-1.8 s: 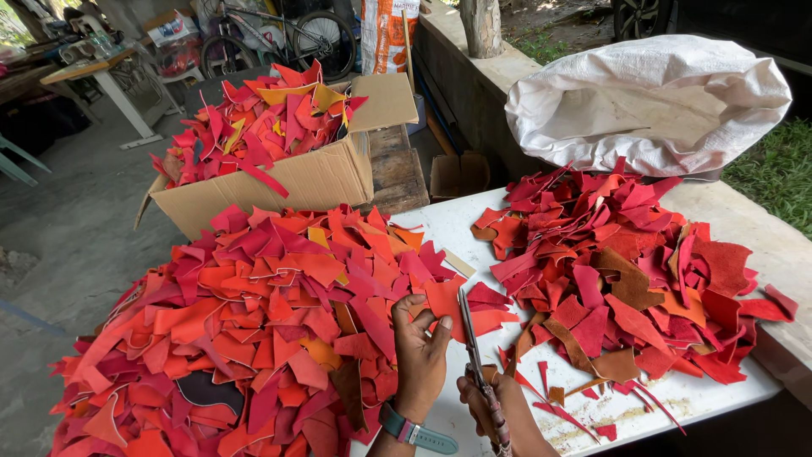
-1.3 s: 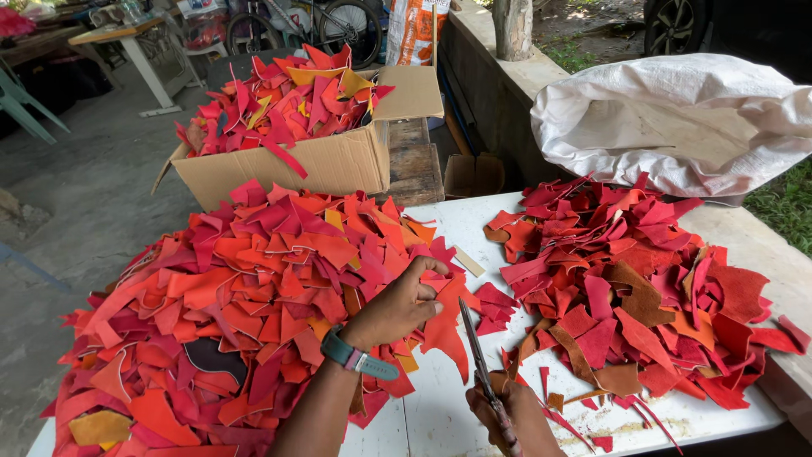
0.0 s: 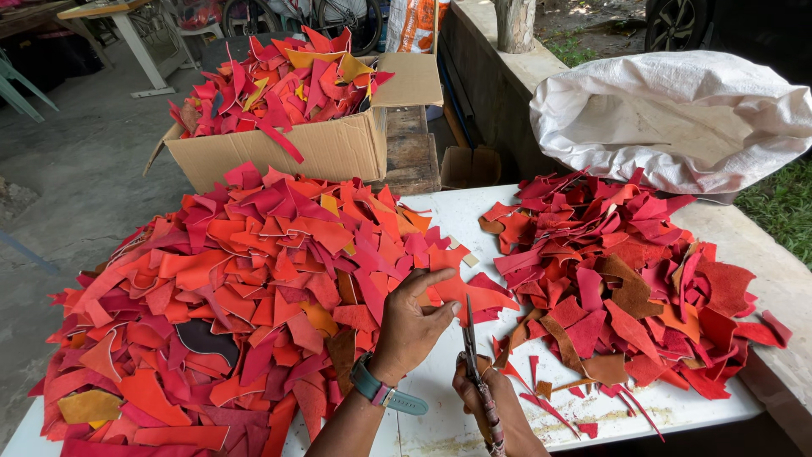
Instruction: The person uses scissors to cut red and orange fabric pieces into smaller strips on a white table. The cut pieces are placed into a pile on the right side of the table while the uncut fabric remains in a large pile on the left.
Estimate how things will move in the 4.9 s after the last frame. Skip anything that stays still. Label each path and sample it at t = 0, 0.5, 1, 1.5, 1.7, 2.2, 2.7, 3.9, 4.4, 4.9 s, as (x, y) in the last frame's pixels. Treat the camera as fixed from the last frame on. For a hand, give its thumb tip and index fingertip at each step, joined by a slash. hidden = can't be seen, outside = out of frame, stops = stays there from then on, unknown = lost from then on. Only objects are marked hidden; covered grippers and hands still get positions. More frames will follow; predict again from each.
large metal scissors: (472, 363) (484, 361) (488, 359) (507, 358) (530, 355) (648, 357) (641, 359) (520, 370) (529, 368) (576, 337)
large orange-red leather scrap: (459, 297) (472, 298) (479, 301) (499, 326) (457, 291) hidden hidden hidden hidden hidden
small orange-red leather offcut: hidden hidden hidden hidden hidden (492, 337) (506, 319) (513, 322) (525, 341) (527, 347)
left hand: (455, 305)/(453, 271) (476, 323)/(476, 288) (482, 318)/(481, 285) (502, 339)/(503, 305) (458, 300)/(458, 269) (414, 324)/(413, 312) (496, 338)/(495, 339) (512, 325)/(512, 304) (526, 340)/(528, 317) (523, 357)/(507, 347)
right hand: (459, 384)/(461, 386) (469, 379)/(468, 385) (473, 373)/(476, 388) (486, 373)/(485, 383) (513, 364)/(508, 383) (621, 362)/(617, 386) (613, 363)/(607, 378) (506, 394)/(499, 392) (509, 378)/(510, 390) (542, 353)/(530, 370)

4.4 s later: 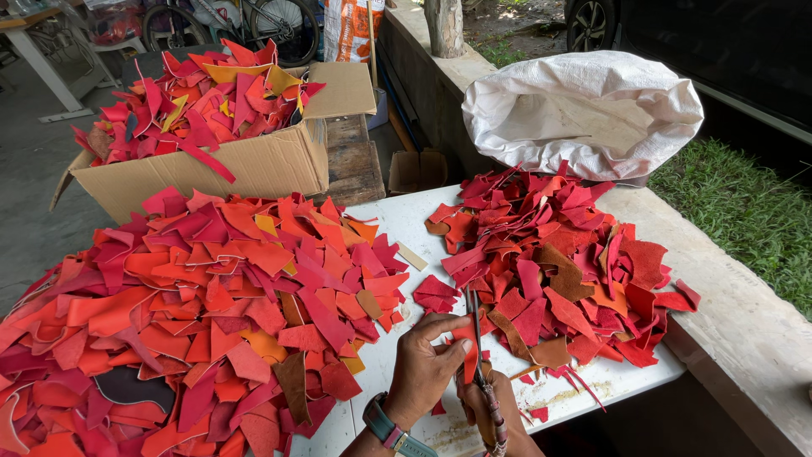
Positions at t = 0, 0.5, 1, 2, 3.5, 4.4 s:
large metal scissors: (480, 366) (518, 330) (470, 356) (461, 362) (589, 339) (571, 342)
small orange-red leather offcut: (466, 343) (470, 348) (427, 289) (438, 304) hidden hidden
left hand: (469, 340)/(470, 318) (469, 357)/(453, 350) (434, 310)/(433, 288) (440, 313)/(440, 294) (345, 328)/(336, 300) (437, 289)/(444, 283)
right hand: (461, 379)/(464, 391) (489, 351)/(480, 368) (459, 390)/(453, 384) (447, 383)/(450, 392) (567, 347)/(564, 367) (552, 350)/(552, 365)

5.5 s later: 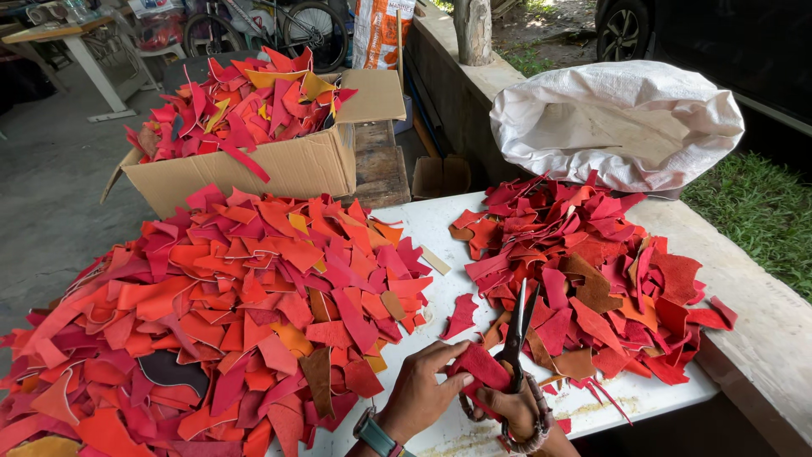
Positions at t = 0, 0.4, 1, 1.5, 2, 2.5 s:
large metal scissors: (513, 353) (514, 354) (522, 353) (503, 357) (525, 316) (499, 313)
crimson leather scrap: (482, 367) (483, 374) (457, 346) (454, 348) (462, 362) (456, 360)
left hand: (470, 377)/(465, 342) (467, 356)/(464, 353) (446, 336)/(430, 308) (456, 333)/(448, 326) (457, 378)/(451, 350) (440, 360)/(431, 360)
right hand: (482, 391)/(478, 380) (484, 396)/(477, 376) (488, 380)/(484, 365) (466, 383)/(473, 369) (478, 331)/(491, 319) (458, 342)/(480, 335)

